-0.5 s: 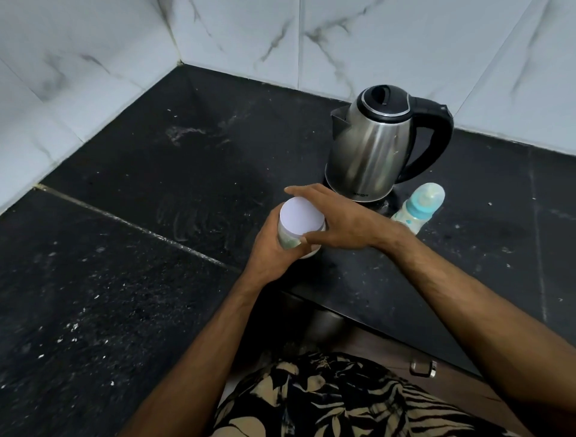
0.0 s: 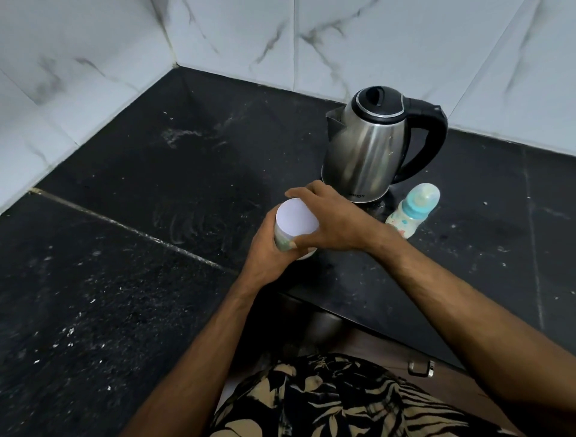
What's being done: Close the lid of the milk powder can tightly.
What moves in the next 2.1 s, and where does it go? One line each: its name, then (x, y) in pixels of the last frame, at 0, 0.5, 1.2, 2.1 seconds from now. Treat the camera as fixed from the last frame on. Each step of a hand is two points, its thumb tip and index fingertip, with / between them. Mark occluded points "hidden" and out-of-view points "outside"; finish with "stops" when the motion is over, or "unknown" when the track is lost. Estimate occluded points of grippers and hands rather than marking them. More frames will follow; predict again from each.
right hand: (292, 243)/(287, 187) (300, 246)/(282, 192) (292, 243)/(278, 193) (275, 231)/(279, 187)

